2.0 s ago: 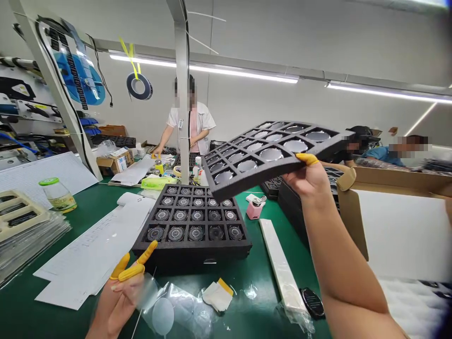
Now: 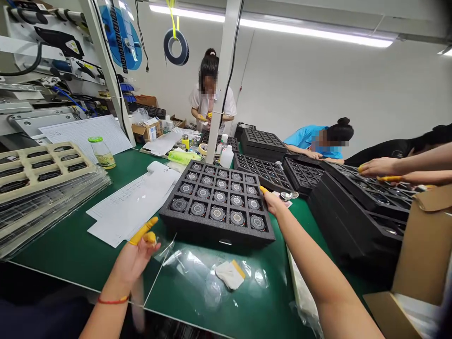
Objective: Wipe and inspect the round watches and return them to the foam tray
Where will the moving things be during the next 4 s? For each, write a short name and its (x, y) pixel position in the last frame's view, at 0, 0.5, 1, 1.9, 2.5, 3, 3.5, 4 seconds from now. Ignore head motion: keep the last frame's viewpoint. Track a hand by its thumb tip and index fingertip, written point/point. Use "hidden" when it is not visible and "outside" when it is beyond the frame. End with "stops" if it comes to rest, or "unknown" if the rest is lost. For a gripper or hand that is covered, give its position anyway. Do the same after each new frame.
round black watch: (258, 223) (258, 223) (260, 221) (208, 309) (205, 326) (212, 329) (206, 308) (205, 306)
small white wiping cloth: (227, 274) (227, 274) (227, 274) (227, 274) (227, 274) (227, 274) (225, 271) (209, 289)
clear plastic sheet of round screen films: (161, 252) (155, 253) outside outside hidden hidden outside hidden
left hand: (151, 231)/(155, 218) (147, 223)/(155, 211) outside/(172, 320) (220, 335)/(223, 294) outside/(228, 326) outside/(228, 326) outside/(214, 291) (214, 329)/(215, 286)

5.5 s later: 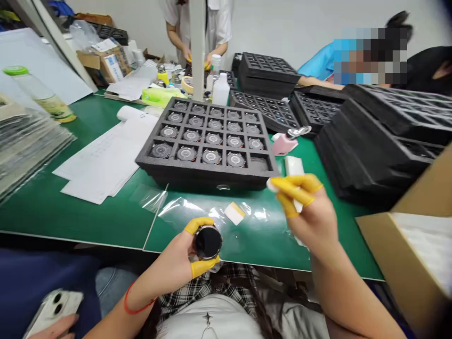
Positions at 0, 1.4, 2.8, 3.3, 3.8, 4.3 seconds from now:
round black watch: (208, 242) (206, 233) (210, 235) (208, 233) (208, 230) (183, 206)
small white wiping cloth: (275, 186) (206, 223) (222, 246) (217, 226) (218, 249) (243, 204)
clear plastic sheet of round screen films: (212, 267) (212, 260) hidden hidden hidden (203, 240)
left hand: (222, 257)/(215, 226) (219, 246)/(212, 217) (224, 253)/(215, 220) (222, 249)/(213, 218) (218, 244)/(208, 216) (200, 218)/(181, 191)
right hand: (286, 188)/(274, 176) (216, 230)/(203, 227) (235, 244)/(217, 253) (230, 231)/(211, 228) (231, 251)/(217, 252) (215, 243)/(212, 217)

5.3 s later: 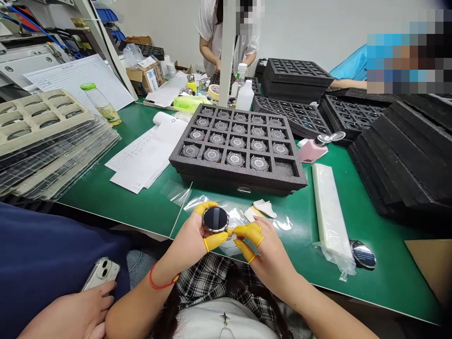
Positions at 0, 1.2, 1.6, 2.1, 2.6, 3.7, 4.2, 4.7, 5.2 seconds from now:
round black watch: (215, 219) (228, 233) (229, 235) (230, 237) (229, 236) (229, 236) (229, 237) (228, 236) (231, 239)
clear plastic sheet of round screen films: (230, 243) (239, 250) (237, 256) (237, 258) (236, 257) (236, 257) (236, 257) (235, 258) (236, 264)
left hand: (231, 234)/(219, 208) (240, 249)/(236, 219) (242, 249)/(239, 221) (241, 249)/(239, 220) (240, 250)/(237, 219) (239, 253)/(236, 221) (239, 253)/(235, 221) (239, 252)/(235, 221) (240, 258)/(239, 226)
right hand: (239, 238)/(233, 236) (249, 225)/(248, 230) (242, 228)/(241, 235) (240, 228)/(241, 234) (239, 226)/(241, 234) (238, 229)/(240, 234) (238, 229)/(242, 235) (239, 228)/(242, 231) (225, 242)/(226, 239)

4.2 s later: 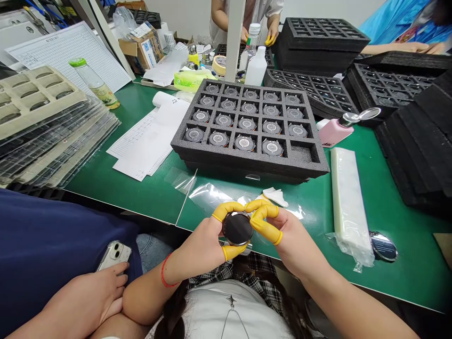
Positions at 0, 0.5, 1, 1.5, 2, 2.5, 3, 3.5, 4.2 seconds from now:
round black watch: (237, 228) (236, 227) (241, 231) (244, 229) (250, 234) (251, 234) (242, 228) (239, 227) (239, 227)
clear plastic sheet of round screen films: (245, 250) (244, 251) (245, 256) (243, 259) (244, 262) (247, 260) hidden hidden hidden
left hand: (248, 245)/(244, 211) (249, 244)/(244, 211) (249, 250)/(248, 216) (251, 245)/(245, 211) (252, 248)/(247, 213) (253, 248)/(249, 214) (241, 240)/(239, 229) (238, 235)/(233, 231) (238, 234)/(234, 229)
right hand: (248, 221)/(252, 227) (250, 220)/(252, 223) (233, 234)/(234, 230) (258, 217)/(251, 236) (258, 243)/(254, 251) (256, 241)/(253, 249) (246, 242)/(234, 223) (245, 225)/(234, 224) (242, 228)/(233, 222)

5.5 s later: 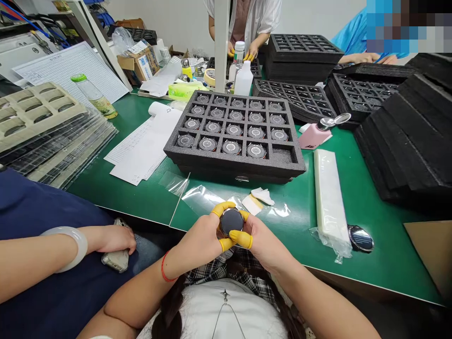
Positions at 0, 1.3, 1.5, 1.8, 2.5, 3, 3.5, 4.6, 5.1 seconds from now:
round black watch: (232, 222) hidden hidden (282, 155) stops
round black watch: (256, 151) (256, 151) (253, 149) (212, 216) (216, 230) (211, 228) (219, 224) (221, 224) (226, 216)
small white wiping cloth: (263, 196) (263, 196) (263, 196) (263, 196) (263, 196) (263, 196) (246, 199) (221, 239) (241, 211)
clear plastic sheet of round screen films: hidden (226, 247) (223, 242) (218, 245) (219, 244) (220, 243) (224, 250) (223, 257) (230, 239)
left hand: (237, 238)/(236, 209) (226, 229)/(232, 213) (225, 220)/(227, 206) (216, 230)/(224, 200) (232, 248)/(236, 220) (216, 245)/(220, 214) (229, 241)/(225, 213) (233, 246)/(230, 213) (236, 233)/(233, 205)
right hand: (226, 235)/(222, 220) (255, 149)/(259, 149) (254, 152)/(258, 147) (230, 211)/(219, 215) (220, 228)/(204, 223) (246, 212)/(236, 206) (244, 207)/(235, 203) (232, 245)/(218, 243) (251, 212)/(237, 208)

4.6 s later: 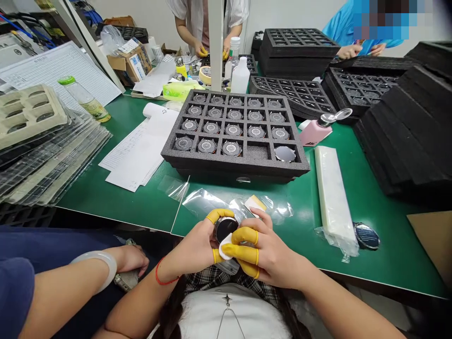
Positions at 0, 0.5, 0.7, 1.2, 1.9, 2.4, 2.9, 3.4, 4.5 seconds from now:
round black watch: (225, 231) (230, 223) (230, 219) (226, 210) (206, 203) (214, 215) (212, 213) (205, 213) (208, 213)
small white wiping cloth: (226, 247) (245, 215) (240, 213) (232, 228) (254, 204) stops
clear plastic sheet of round screen films: (229, 266) (235, 247) (233, 246) (227, 235) (218, 234) (220, 247) (214, 248) (211, 245) (225, 226)
round clear screen film: hidden hidden hidden hidden (226, 225) (231, 226) (226, 229) (218, 234) (245, 251)
left hand: (239, 254)/(234, 219) (242, 240)/(236, 210) (241, 235)/(235, 207) (235, 226)/(230, 199) (221, 215)/(206, 190) (228, 229)/(218, 204) (224, 225)/(214, 202) (219, 227)/(211, 203) (223, 227)/(213, 203)
right hand: (238, 253)/(223, 253) (256, 217)/(242, 214) (248, 219)/(232, 213) (241, 231)/(228, 228) (233, 235)/(229, 216) (238, 234)/(233, 221) (237, 233)/(232, 235) (228, 235)/(223, 221) (260, 248)/(257, 250)

